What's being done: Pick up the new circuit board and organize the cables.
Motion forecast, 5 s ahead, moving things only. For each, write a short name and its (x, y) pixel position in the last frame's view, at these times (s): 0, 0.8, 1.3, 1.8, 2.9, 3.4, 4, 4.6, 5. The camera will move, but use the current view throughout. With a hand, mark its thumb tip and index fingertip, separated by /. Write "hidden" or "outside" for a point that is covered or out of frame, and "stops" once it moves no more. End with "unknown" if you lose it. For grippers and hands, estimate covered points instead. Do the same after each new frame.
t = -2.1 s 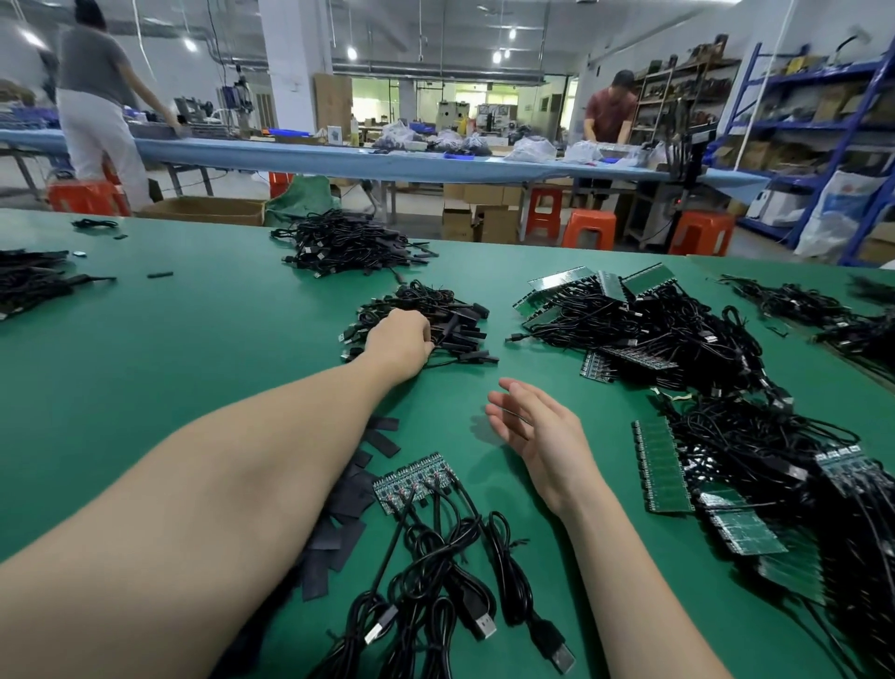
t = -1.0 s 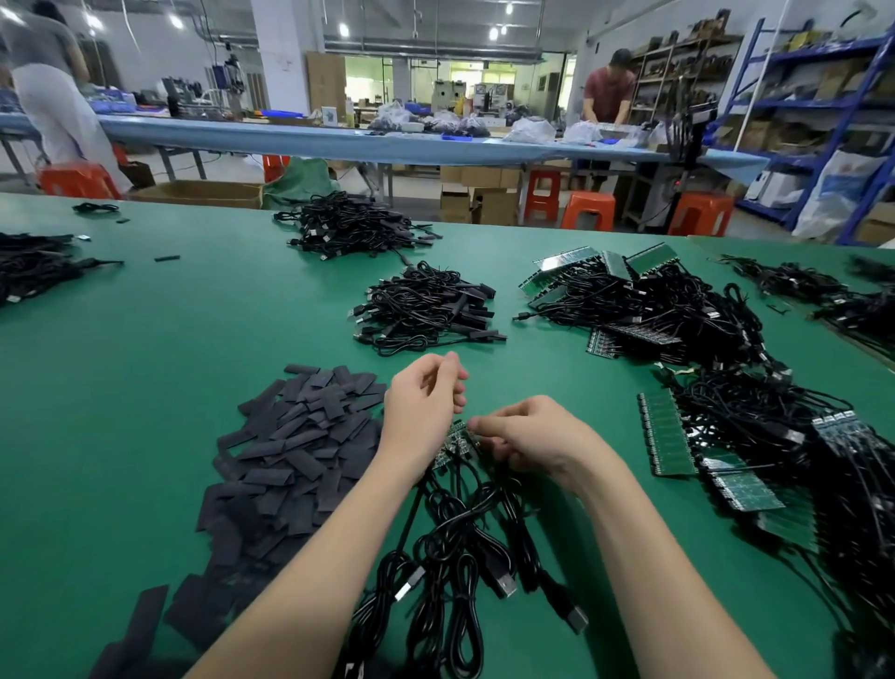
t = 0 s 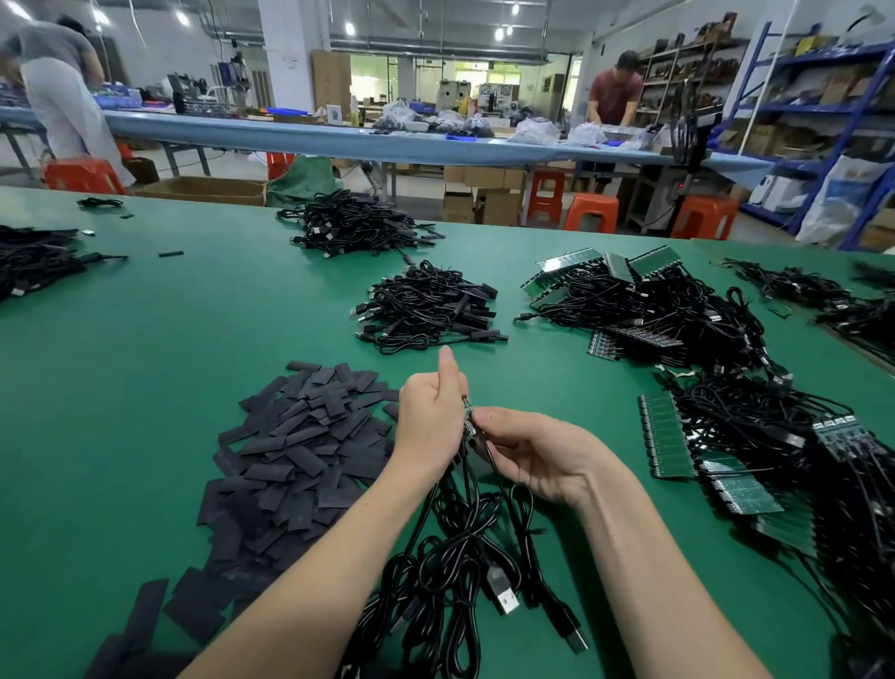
circuit board strip with black USB cables: (450, 525) (444, 550) stops
black USB cable with small circuit board: (524, 539) (520, 497) (516, 496) (512, 496) (496, 506) (494, 513) (493, 510) (489, 486) (487, 488)
black foam sleeve: hidden hidden (393, 401) hidden (539, 367) (551, 388) (545, 392) (554, 385) (552, 386)
left hand: (454, 345)/(444, 412) (501, 394)/(497, 379) unknown
right hand: (471, 423)/(467, 419) (519, 365)/(515, 361) (394, 394)/(398, 377) (425, 332)/(435, 333) (525, 371)/(520, 364) (540, 401)/(532, 390) (535, 408)/(528, 390) (546, 385)/(534, 384) (539, 391)/(528, 389)

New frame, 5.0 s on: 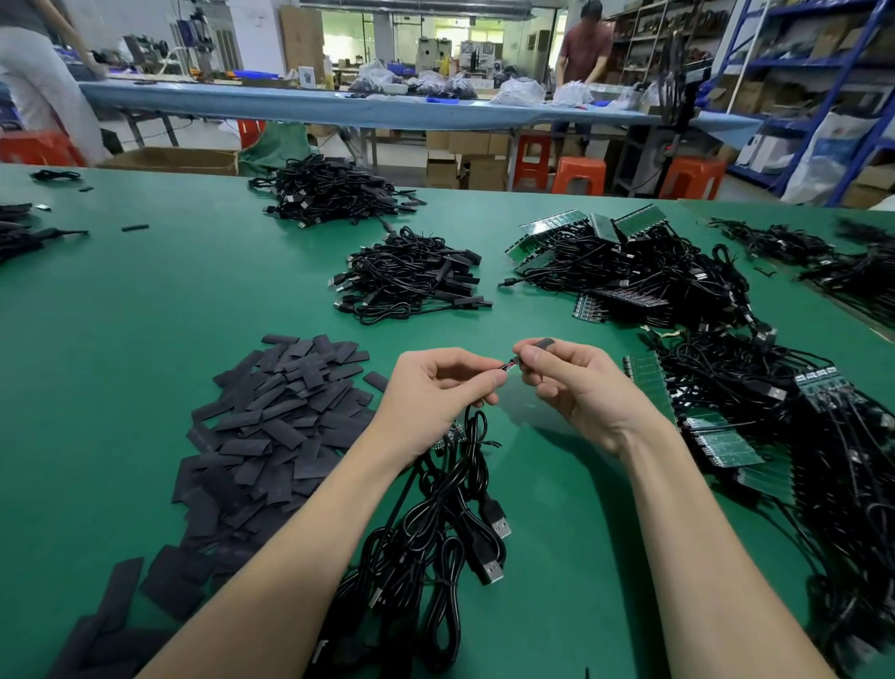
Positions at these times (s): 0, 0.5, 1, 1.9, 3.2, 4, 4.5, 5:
black foam sleeve: (536, 349) (521, 357) stops
right hand: (522, 354)/(512, 354) (507, 365)/(496, 364) (515, 357)/(503, 352) (525, 346)/(510, 340) (521, 352)/(510, 332) (524, 355)/(515, 347) (518, 354)/(509, 333) (518, 353)/(519, 333)

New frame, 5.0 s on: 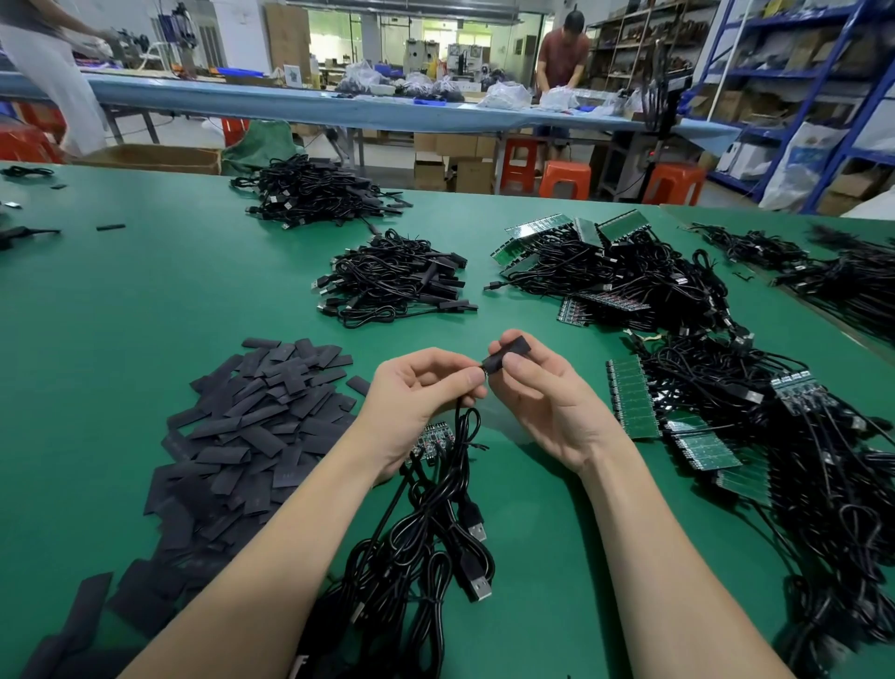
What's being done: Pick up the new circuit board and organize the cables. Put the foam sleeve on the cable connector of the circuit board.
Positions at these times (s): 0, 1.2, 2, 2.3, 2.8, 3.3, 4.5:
black USB cable with small circuit board: (459, 455) (459, 451) (461, 449) (463, 449) (463, 453) (456, 383) (401, 296)
black foam sleeve: (506, 354) (496, 349) (486, 339) (482, 339) (482, 343) (487, 292) (456, 304)
left hand: (480, 382)/(481, 373) (476, 374)/(478, 361) (471, 369)/(470, 361) (466, 371)/(465, 363) (471, 374)/(466, 363) (473, 315)/(471, 307) (445, 350)/(450, 367)
right hand: (502, 356)/(502, 336) (490, 353)/(487, 344) (478, 352)/(489, 318) (478, 345)/(486, 317) (477, 348)/(487, 324) (486, 331)/(514, 306) (453, 379)/(448, 385)

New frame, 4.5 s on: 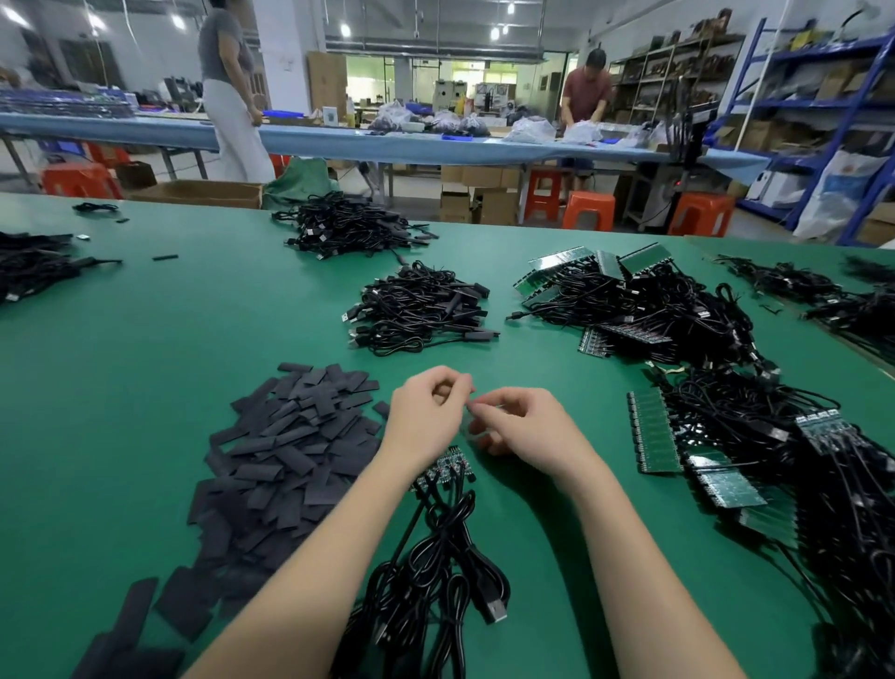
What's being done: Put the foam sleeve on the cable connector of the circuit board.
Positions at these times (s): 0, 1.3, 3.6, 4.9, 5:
circuit board strip with black USB cables: (431, 543) (438, 503) (417, 526) stops
black USB cable with small circuit board: (461, 549) (476, 511) (494, 466) (469, 468) (469, 469)
left hand: (466, 379)/(471, 395) (486, 403)/(490, 394) (491, 384)/(494, 384) (489, 405)/(489, 400) (490, 407)/(490, 401)
right hand: (474, 407)/(468, 413) (488, 399)/(481, 403) (404, 325)/(422, 325) (534, 377)/(532, 369) (532, 378)/(530, 370)

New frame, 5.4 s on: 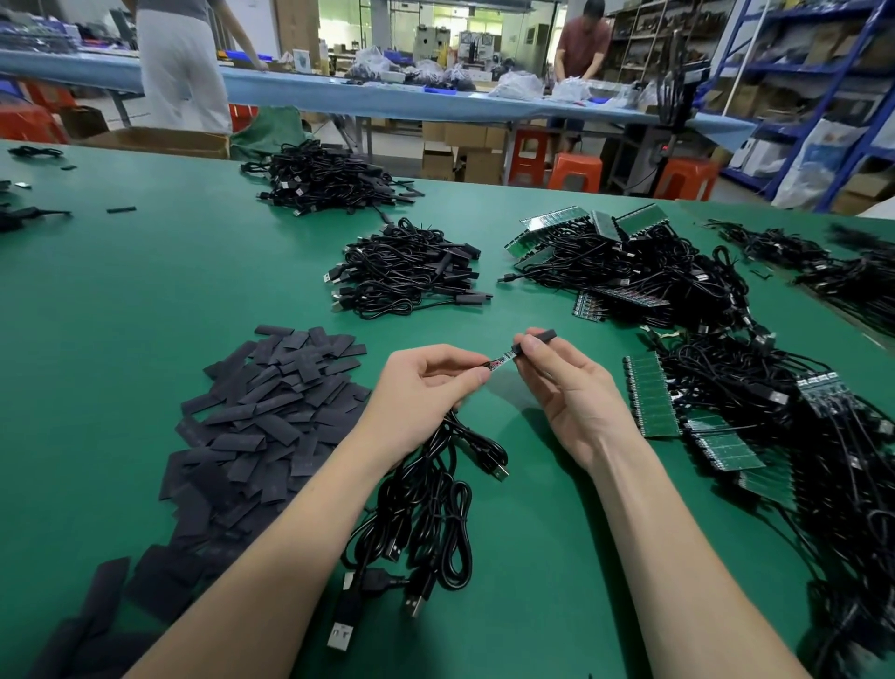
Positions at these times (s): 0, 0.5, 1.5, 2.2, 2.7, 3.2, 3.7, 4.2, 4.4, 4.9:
black USB cable with small circuit board: (467, 438) (468, 439) (470, 439) (474, 449) (478, 456) (484, 446) (483, 443) (483, 442) (483, 445) (512, 415)
black foam sleeve: (534, 342) (539, 351) (519, 351) (514, 361) (508, 369) (508, 361) (500, 348) (500, 346) (497, 353) (549, 344)
left hand: (487, 374)/(492, 366) (486, 379)/(492, 370) (487, 375)/(487, 362) (496, 391)/(492, 379) (502, 398)/(484, 392) (494, 386)/(488, 380) (485, 378)/(479, 374) (483, 375)/(480, 374) (482, 377)/(477, 378) (521, 399)/(497, 372)
right hand: (527, 343)/(525, 335) (533, 356)/(529, 344) (512, 352)/(503, 341) (508, 364)/(498, 360) (503, 373)/(492, 368) (506, 356)/(494, 355) (496, 348)/(503, 319) (493, 346)/(501, 323) (492, 351)/(496, 332) (546, 327)/(553, 316)

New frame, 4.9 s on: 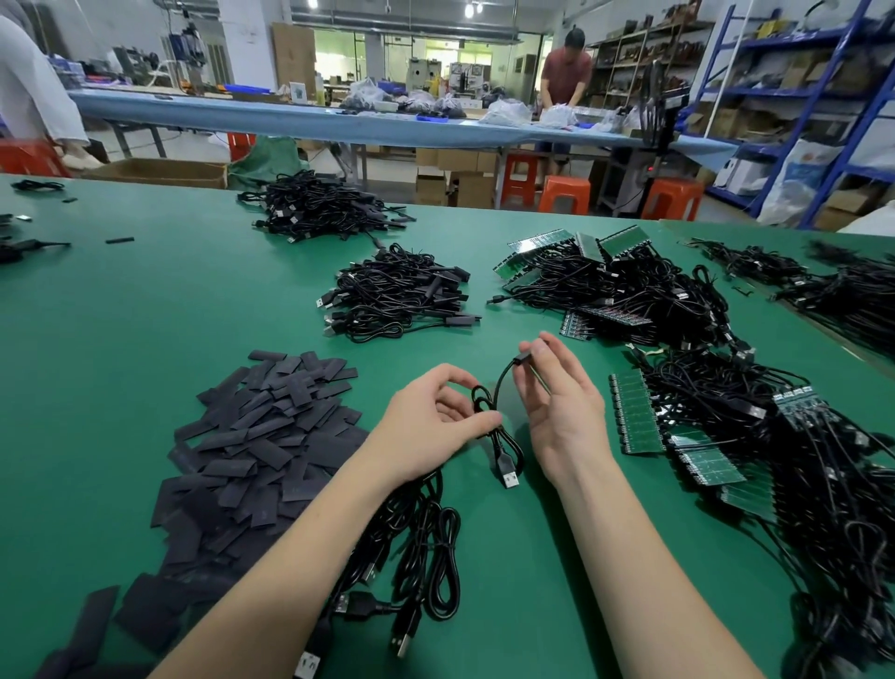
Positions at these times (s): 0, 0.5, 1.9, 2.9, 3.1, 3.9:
circuit board strip with black USB cables: (406, 525) (406, 525) (406, 525) (421, 465) (421, 469) (420, 486)
black USB cable with small circuit board: (498, 434) (484, 382) (407, 319) stops
black foam sleeve: (531, 364) (494, 305) (458, 321) stops
black USB cable with small circuit board: hidden hidden (380, 529) (386, 505) (383, 510) (441, 460)
left hand: (506, 419)/(484, 393) (489, 353)/(464, 337) (429, 354)/(441, 369) (458, 371)/(464, 366) (454, 377)/(465, 370) (457, 389)/(455, 384)
right hand: (529, 347)/(536, 337) (540, 344)/(529, 342) (463, 379)/(456, 387) (458, 374)/(451, 369) (455, 380)/(448, 374) (495, 371)/(500, 364)

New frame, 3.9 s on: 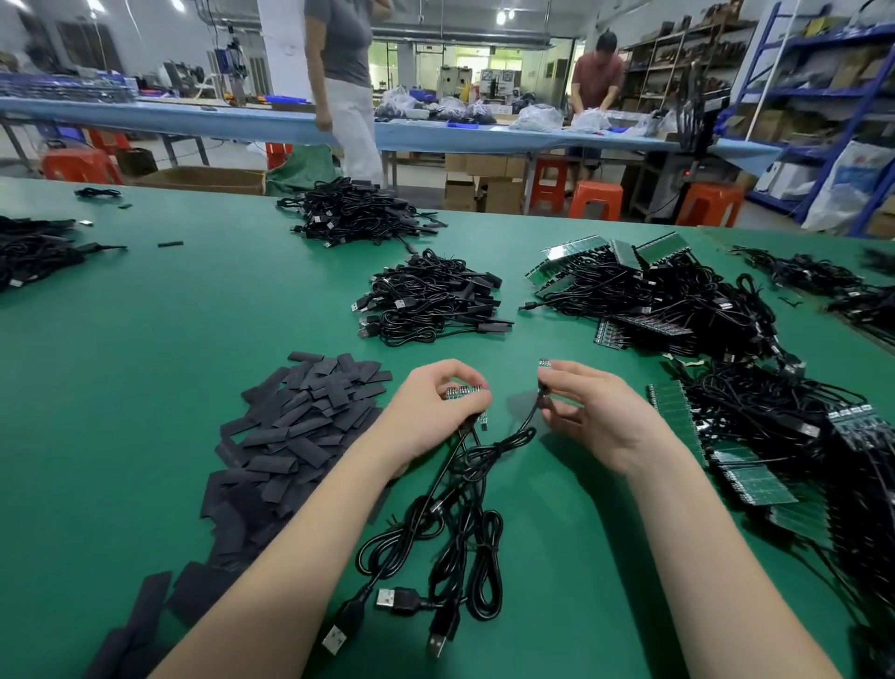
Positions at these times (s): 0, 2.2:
circuit board strip with black USB cables: (454, 490) (460, 537)
right hand: (529, 378)/(534, 371) (370, 418)/(364, 411)

